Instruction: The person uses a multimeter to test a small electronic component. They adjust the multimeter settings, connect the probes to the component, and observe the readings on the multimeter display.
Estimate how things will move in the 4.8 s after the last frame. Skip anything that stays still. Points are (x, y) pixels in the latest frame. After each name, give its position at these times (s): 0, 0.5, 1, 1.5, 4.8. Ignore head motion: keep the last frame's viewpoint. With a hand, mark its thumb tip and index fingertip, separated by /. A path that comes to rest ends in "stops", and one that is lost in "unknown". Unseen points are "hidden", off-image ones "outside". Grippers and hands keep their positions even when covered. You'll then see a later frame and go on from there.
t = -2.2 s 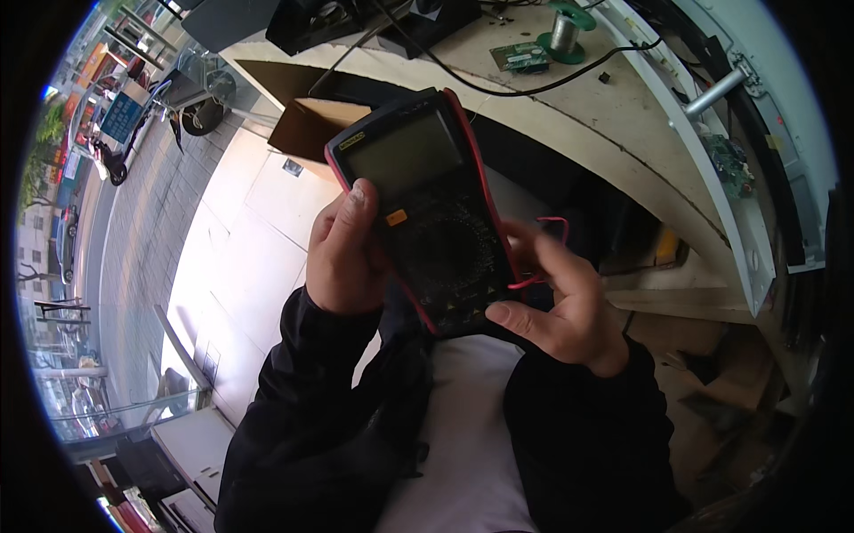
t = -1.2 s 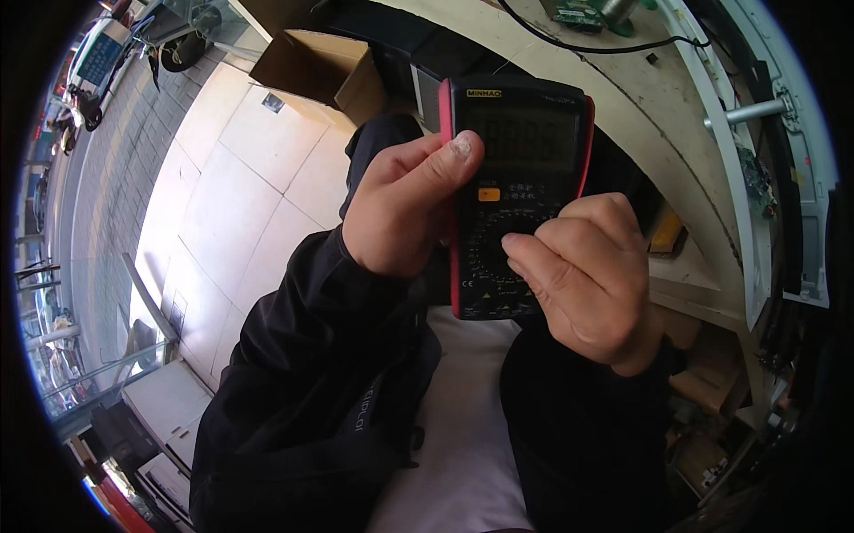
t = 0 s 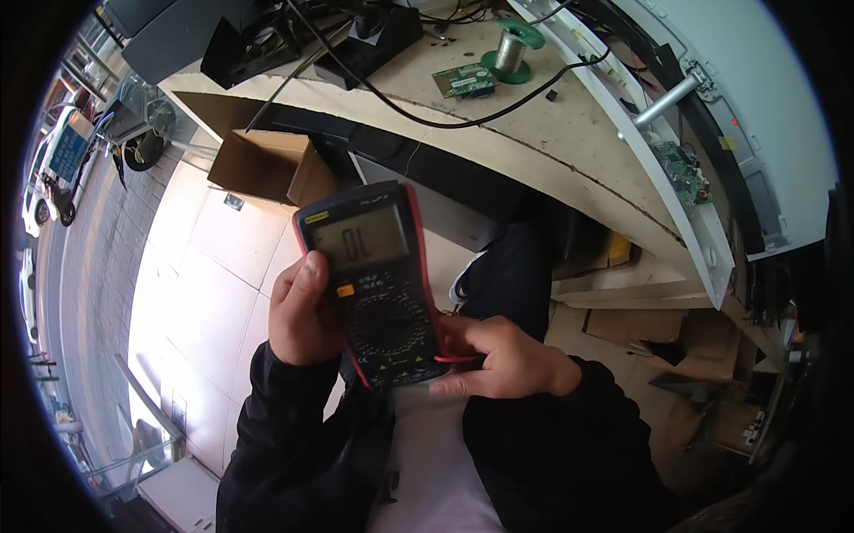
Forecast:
black and red digital multimeter: (374, 284) (377, 272) (381, 260) (388, 260) hidden
left hand: (302, 251)/(358, 237) (300, 250)/(347, 235) (318, 264)/(360, 238) (331, 296)/(361, 252) (444, 169)/(448, 169)
right hand: (437, 396)/(418, 325) (455, 341)/(464, 301) (406, 310)/(442, 303) (422, 288)/(468, 322) (434, 17)/(430, 21)

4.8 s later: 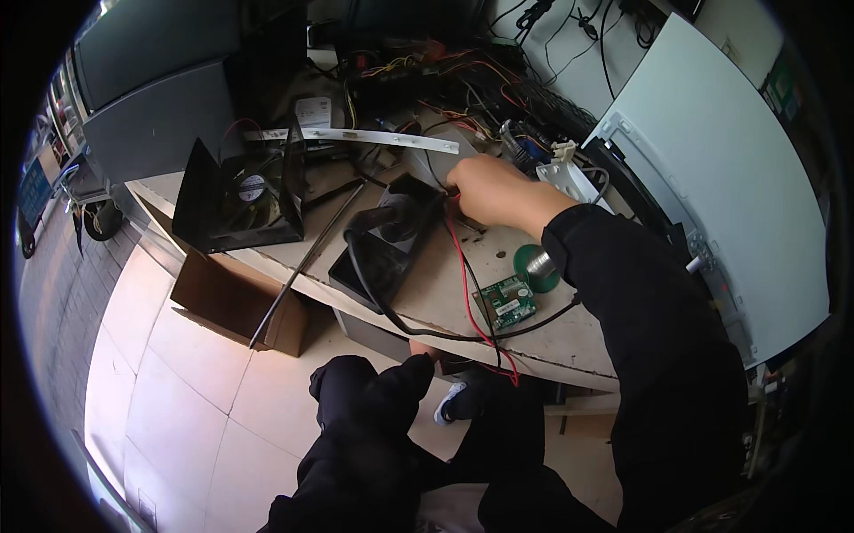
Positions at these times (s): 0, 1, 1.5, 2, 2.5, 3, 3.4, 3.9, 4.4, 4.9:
red test probe with red lead: (454, 229) (700, 180) (678, 198) (668, 211) (634, 446) (580, 422) (565, 340) (610, 512) (600, 490) (616, 504)
black test probe with black lead: (450, 200) (682, 161) (666, 192) (663, 212) (629, 437) (583, 391) (559, 327) (622, 490) (642, 480) (623, 492)
black cable with barrel plug: hidden (564, 394) (564, 394) (574, 410) (592, 406) (507, 422) (532, 424) (553, 436) (554, 441) (563, 442)
small black DC jack: (587, 307) (587, 307) (587, 307) (587, 307) (587, 307) (587, 307) (596, 370) (598, 465) (619, 462) (604, 466)
left hand: (437, 321)/(440, 319) (505, 418)/(480, 389) (657, 325)/(628, 273) (658, 319)/(645, 333) (604, 265)/(624, 289) (546, 394)/(558, 395) (550, 399)/(570, 399) (575, 432)/(586, 401) (571, 440)/(577, 429) (580, 450)/(579, 437)
right hand: (471, 195)/(463, 195) (695, 135)/(672, 110) (708, 144)/(693, 129) (709, 180)/(708, 146) (611, 425)/(607, 392) (593, 356)/(596, 353) (580, 299)/(584, 296) (587, 476)/(605, 455) (612, 475)/(623, 448) (589, 474)/(611, 457)

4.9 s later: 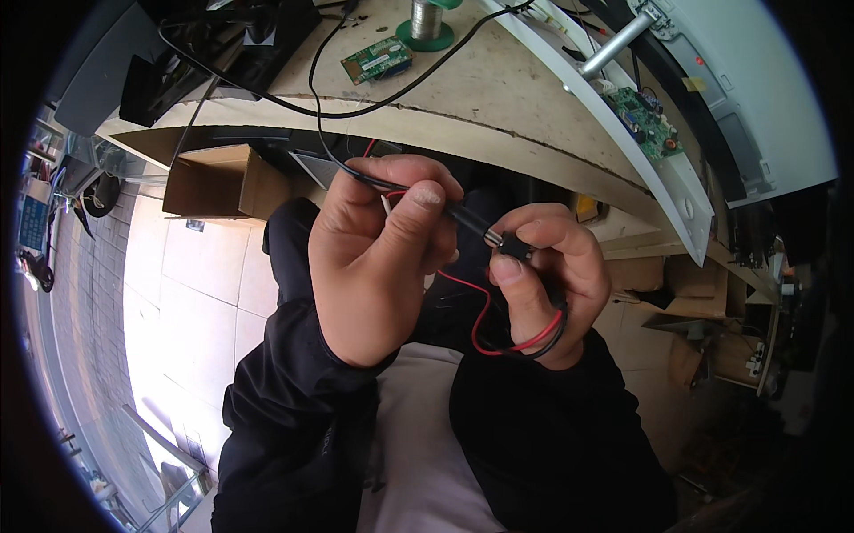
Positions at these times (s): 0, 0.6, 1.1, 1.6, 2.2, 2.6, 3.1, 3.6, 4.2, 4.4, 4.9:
red test probe with red lead: (547, 326) (520, 329) (500, 331) (512, 340) (519, 339) (517, 343) (518, 343) (509, 340) (522, 259) (525, 250) (549, 213)
black test probe with black lead: (556, 304) (537, 298) (522, 293) (529, 301) (538, 299) (535, 304) (534, 304) (525, 307) (536, 242) (536, 232) (587, 240)
black cable with barrel plug: (471, 221) (459, 220) (448, 232) (453, 240) (461, 241) (459, 242) (461, 243) (465, 244) (507, 189) (497, 181) (483, 161)
small black DC jack: (514, 247) (502, 246) (471, 249) (474, 255) (486, 257) (480, 260) (478, 260) (479, 266) (525, 203) (513, 186) (507, 157)
left hand: (427, 191)/(424, 171) (452, 209)/(462, 205) (420, 204)/(449, 203) (419, 212)/(454, 199) (432, 222)/(471, 214) (431, 221)/(466, 212) (430, 218)/(469, 211) (449, 217)/(488, 194) (482, 206)/(491, 159) (493, 213)/(513, 172) (505, 173)/(507, 146)
right hand: (493, 261)/(516, 227) (490, 254)/(506, 238) (458, 258)/(481, 232) (465, 266)/(488, 238) (475, 269)/(497, 241) (473, 270)/(493, 246) (471, 274)/(492, 247) (467, 279)/(483, 250) (515, 205)/(523, 176) (508, 196)/(513, 164) (567, 184)/(553, 154)

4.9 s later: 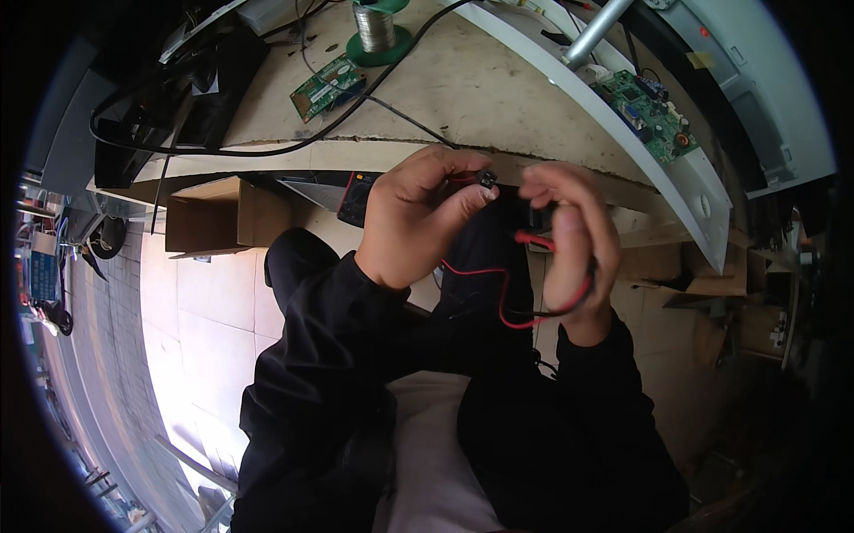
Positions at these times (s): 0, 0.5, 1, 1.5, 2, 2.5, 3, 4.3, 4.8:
red test probe with red lead: (540, 243) (572, 223) (570, 216) (532, 226) (551, 260) (551, 263) (539, 268) (522, 287) (552, 261)
black test probe with black lead: (587, 270) (614, 221) (608, 200) (561, 226) (577, 238) (579, 241) (569, 257) (545, 289) (517, 280)
black cable with barrel plug: (467, 176) (482, 168) (474, 168) (483, 198) (495, 204) (501, 212) (501, 218) (475, 219) (454, 226)
small black DC jack: (487, 179) (500, 168) (490, 168) (500, 198) (511, 207) (519, 210) (523, 212) (497, 217) (473, 228)
left hand: (489, 196)/(487, 164) (497, 186)/(493, 155) (492, 189)/(492, 157) (505, 219)/(508, 185) (496, 219)/(516, 183) (519, 239)/(531, 191) (520, 241)/(531, 194) (498, 246)/(514, 196) (470, 253)/(491, 216)
right hand: (560, 206)/(541, 170) (615, 235)/(608, 197) (650, 247)/(596, 183) (541, 242)/(553, 187) (584, 301)/(584, 224) (568, 298)/(578, 249) (554, 313)/(564, 263) (531, 306)/(537, 279) (521, 245)/(541, 217)

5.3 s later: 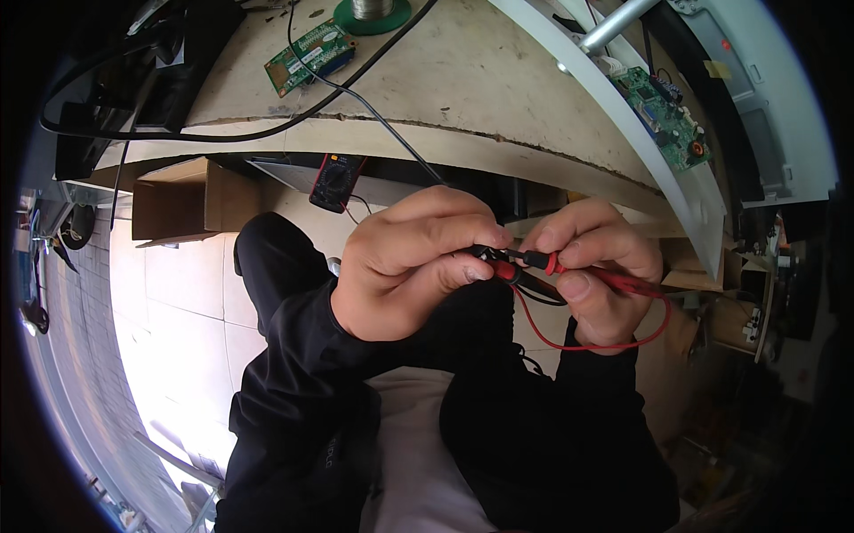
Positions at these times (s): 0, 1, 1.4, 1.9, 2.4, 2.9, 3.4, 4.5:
black cable with barrel plug: (467, 251) (507, 252) (501, 250) (490, 252) (480, 252) (502, 249) (503, 249) (482, 255)
small black DC jack: (487, 253) (524, 250) (518, 248) (505, 253) (496, 253) (517, 250) (518, 247) (499, 257)
left hand: (491, 275)/(506, 237) (517, 270)/(531, 240) (515, 271)/(527, 235) (505, 276)/(514, 238) (501, 274)/(508, 235) (515, 274)/(523, 232) (514, 273)/(524, 231) (499, 280)/(507, 239)
right hand: (552, 282)/(559, 260) (594, 284)/(592, 260) (589, 281)/(588, 257) (561, 282)/(566, 257) (558, 278)/(561, 260) (585, 283)/(584, 258) (591, 282)/(588, 256) (555, 287)/(561, 268)

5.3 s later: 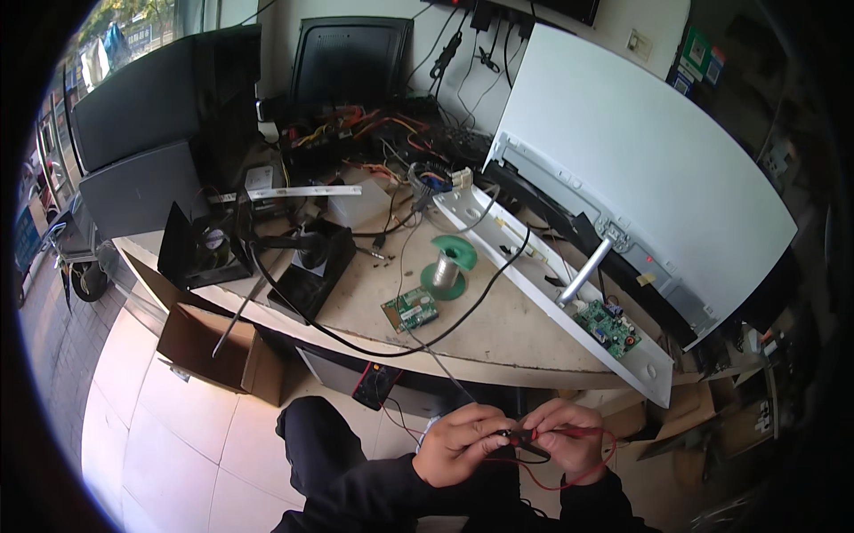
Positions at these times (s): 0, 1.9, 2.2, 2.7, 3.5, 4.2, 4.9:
black and red digital multimeter: (376, 384) (376, 384) (376, 384) (376, 384) (376, 384) (422, 481) (474, 479)
red test probe with red lead: (558, 432) (541, 449) (541, 449) (529, 452) (447, 428) (501, 455) (570, 482)
black test probe with black lead: (531, 448) hidden (513, 464) hidden hidden hidden hidden
black cable with barrel plug: (496, 433) hidden (469, 446) (450, 434) (352, 436) (403, 452) (475, 444)
small black DC jack: (510, 434) hidden (481, 447) (460, 434) (348, 440) (411, 449) (470, 451)
right hand: (536, 438)/(539, 433) (523, 458)/(523, 445) (526, 459)/(524, 445) (531, 445)/(521, 444) (442, 417)/(430, 418) (610, 401)/(583, 382) (575, 458)/(570, 420)

